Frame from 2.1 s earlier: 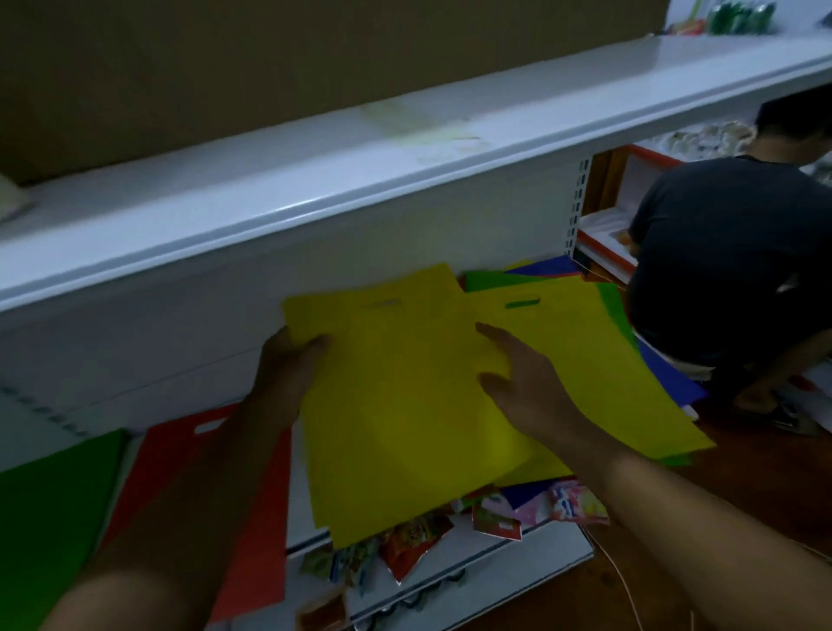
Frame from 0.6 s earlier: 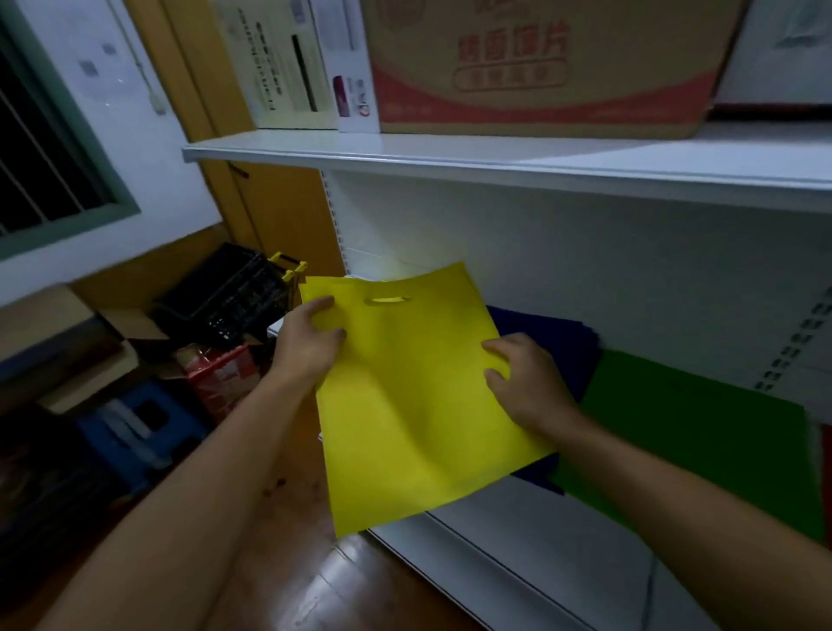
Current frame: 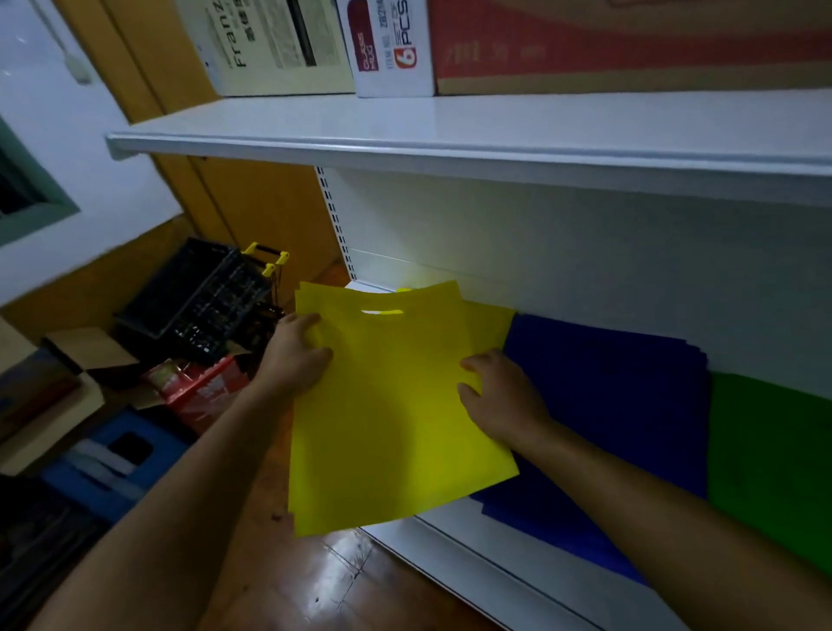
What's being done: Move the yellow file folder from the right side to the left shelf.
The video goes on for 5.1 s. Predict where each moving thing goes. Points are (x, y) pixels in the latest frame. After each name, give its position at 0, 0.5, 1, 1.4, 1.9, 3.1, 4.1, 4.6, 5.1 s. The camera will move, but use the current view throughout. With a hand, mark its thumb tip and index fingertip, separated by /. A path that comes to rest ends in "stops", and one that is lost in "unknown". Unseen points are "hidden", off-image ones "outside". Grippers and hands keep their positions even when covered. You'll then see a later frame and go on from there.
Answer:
yellow bag-style folder: (387, 406) (402, 366) (413, 372) (449, 369) stops
left hand: (324, 352)/(315, 315) (375, 325)/(371, 305) (394, 352)/(391, 323) (486, 302)/(475, 276) outside unknown
right hand: (459, 380)/(461, 358) (455, 380)/(468, 364) (454, 388)/(474, 370) (533, 388)/(573, 347) outside unknown

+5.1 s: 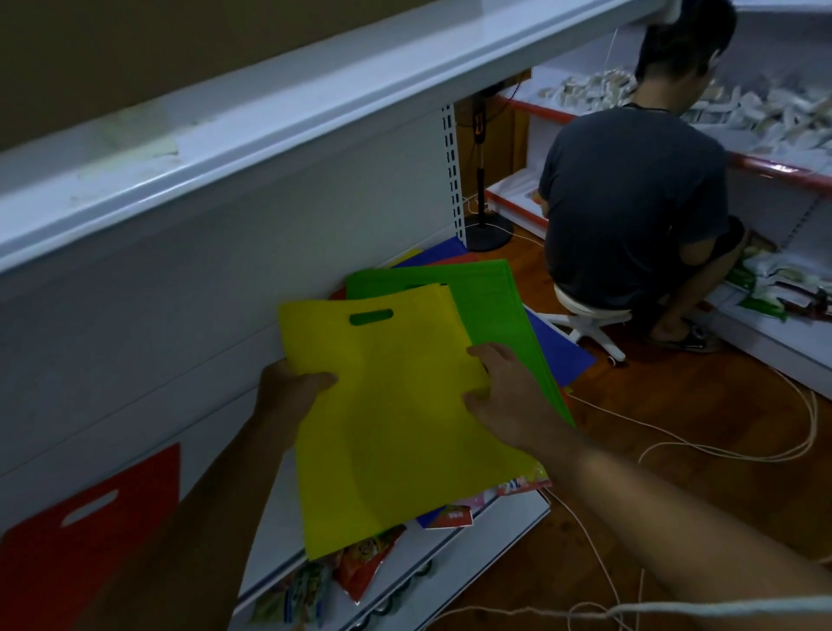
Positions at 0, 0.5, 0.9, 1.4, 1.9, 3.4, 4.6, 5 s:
yellow bag-style folder: (397, 416) (338, 402) (178, 513) outside outside outside outside outside
left hand: (338, 375)/(318, 359) (254, 371)/(250, 352) (4, 497)/outside outside unknown
right hand: (462, 390)/(466, 341) (416, 379)/(413, 321) (229, 473)/(219, 436) outside outside outside outside outside

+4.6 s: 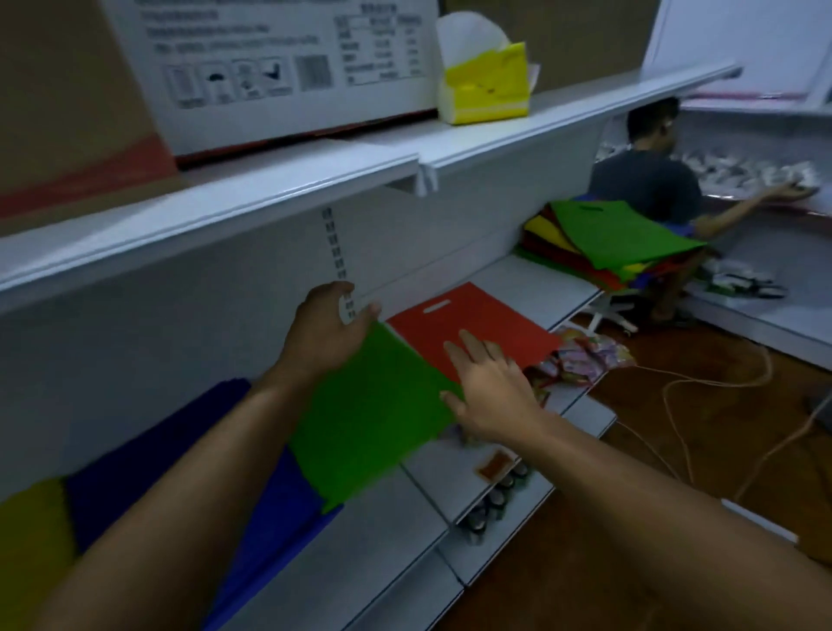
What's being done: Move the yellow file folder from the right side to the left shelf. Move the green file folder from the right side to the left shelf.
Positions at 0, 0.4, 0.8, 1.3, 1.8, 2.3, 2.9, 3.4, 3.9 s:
green bag-style folder: (621, 234) (621, 234) (621, 234) (621, 234) (610, 235) (607, 240) (602, 233) (564, 251) (487, 306)
left hand: (377, 301)/(351, 282) (531, 250)/(505, 236) (571, 208)/(549, 201) (594, 208)/(575, 200) (585, 226)/(566, 225) (573, 230)/(554, 230) (579, 216)/(567, 210) (524, 223)/(515, 214) (439, 277)/(416, 253)
right hand: (440, 386)/(448, 332) (583, 334)/(592, 302) (642, 274)/(649, 247) (651, 241)/(655, 223) (639, 232)/(647, 224) (640, 235)/(643, 223) (633, 231)/(640, 208) (602, 229)/(590, 211) (528, 272)/(515, 254)

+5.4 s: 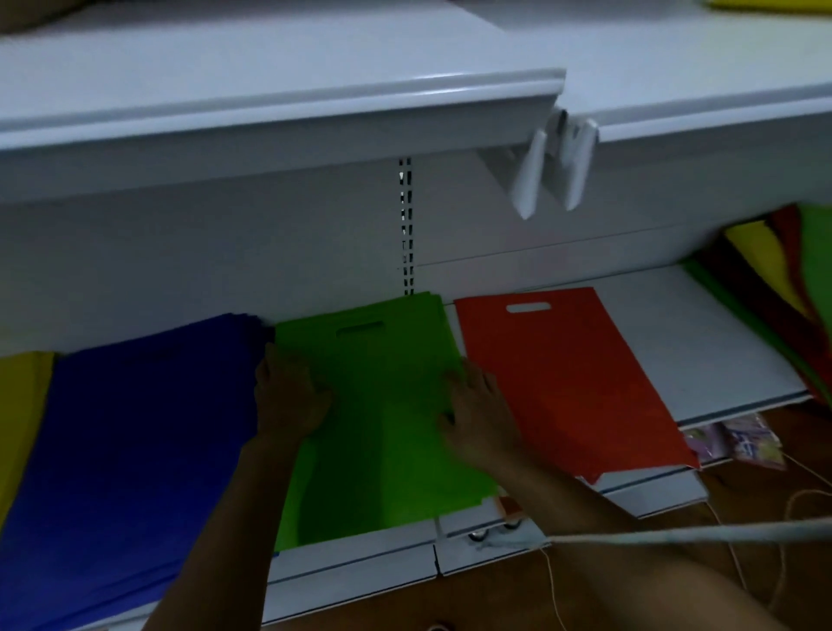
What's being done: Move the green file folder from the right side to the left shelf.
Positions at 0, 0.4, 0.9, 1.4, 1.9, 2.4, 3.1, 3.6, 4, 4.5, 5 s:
green bag-style folder: (380, 416) (489, 318) (489, 318) (489, 318) (489, 318) (489, 318) (489, 318) (489, 318) (489, 318) hidden hidden
green bag-style folder: (819, 267) (819, 267) (819, 267) (819, 267) (774, 307) (760, 316) (766, 308) (666, 341) (509, 362) (381, 404) (383, 417)
left hand: (328, 387)/(304, 362) (506, 299)/(472, 270) outside/(790, 253) outside/(822, 276) outside/(789, 282) (825, 302)/(819, 293) (799, 305)/(818, 276) (650, 313)/(632, 258) (444, 333)/(420, 293) (296, 390)/(278, 356) (330, 388)/(310, 374)
right hand: (439, 410)/(443, 367) (572, 364)/(591, 314) outside outside outside outside outside (790, 321)/(771, 282) (596, 345)/(585, 295) (447, 397)/(445, 352) (439, 411)/(440, 360)

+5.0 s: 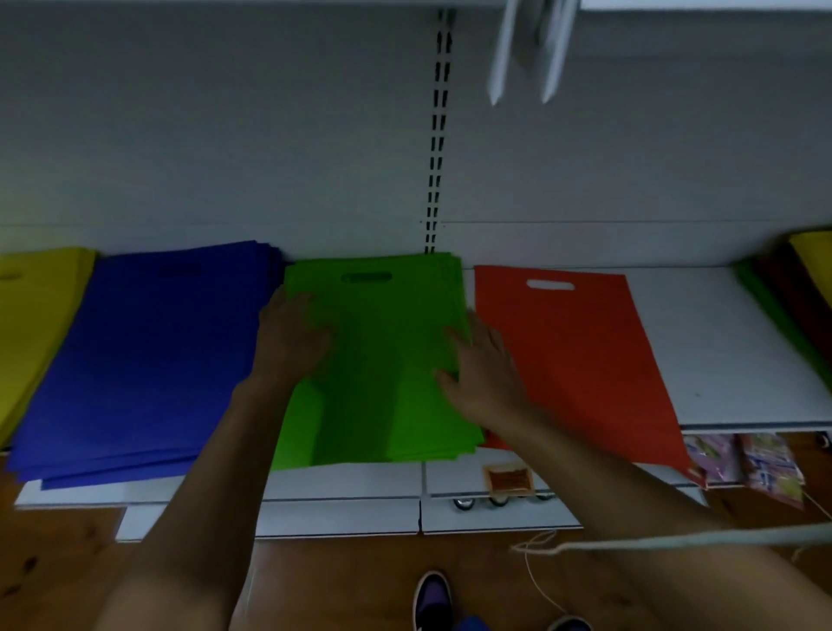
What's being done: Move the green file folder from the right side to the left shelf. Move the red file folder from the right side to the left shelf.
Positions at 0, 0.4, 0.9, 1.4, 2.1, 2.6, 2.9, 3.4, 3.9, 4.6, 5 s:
green bag-style folder: (377, 362) (688, 301) stops
red bag-style folder: outside outside outside outside (774, 343) (761, 361) (769, 361) (781, 357) (808, 368) (817, 335) (719, 319)
left hand: (333, 326)/(317, 311) (488, 240)/(454, 213) outside/(812, 227) outside outside outside outside outside outside outside (725, 235)/(683, 178)
right hand: (434, 367)/(445, 319) (528, 337)/(551, 287) outside outside outside outside outside outside outside outside outside

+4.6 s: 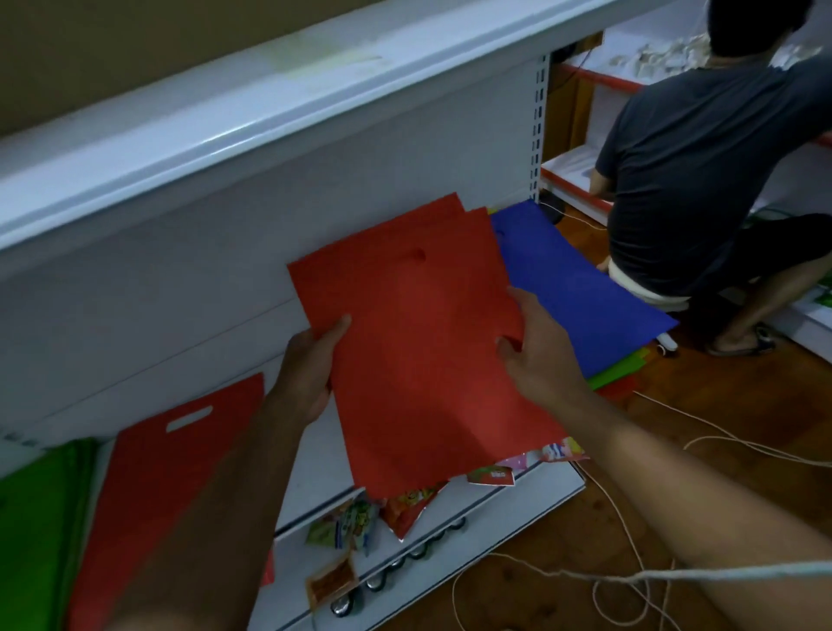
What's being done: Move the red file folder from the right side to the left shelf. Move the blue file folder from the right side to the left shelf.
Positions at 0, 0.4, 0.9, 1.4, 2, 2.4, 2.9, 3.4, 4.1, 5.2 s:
red bag-style folder: (422, 351) (273, 408) (55, 513) (177, 523) (187, 517) (188, 482) stops
blue bag-style folder: (578, 297) (578, 297) (578, 297) (578, 297) (578, 297) (578, 297) (578, 297) (578, 297) (527, 299) (477, 327)
left hand: (352, 318)/(358, 316) (184, 361)/(123, 331) outside (118, 501)/(103, 473) (137, 489)/(122, 462) (123, 446)/(109, 421) (295, 290)/(280, 263) (448, 297)/(420, 286) (454, 302)/(450, 309) (403, 314)/(398, 308)
right hand: (500, 337)/(507, 286) (356, 354)/(350, 326) (143, 461)/(134, 417) (227, 493)/(239, 455) (206, 483)/(240, 431) (235, 450)/(260, 394) (378, 361)/(398, 304) (548, 315)/(582, 280) (555, 308)/(589, 283) (518, 331)/(535, 305)

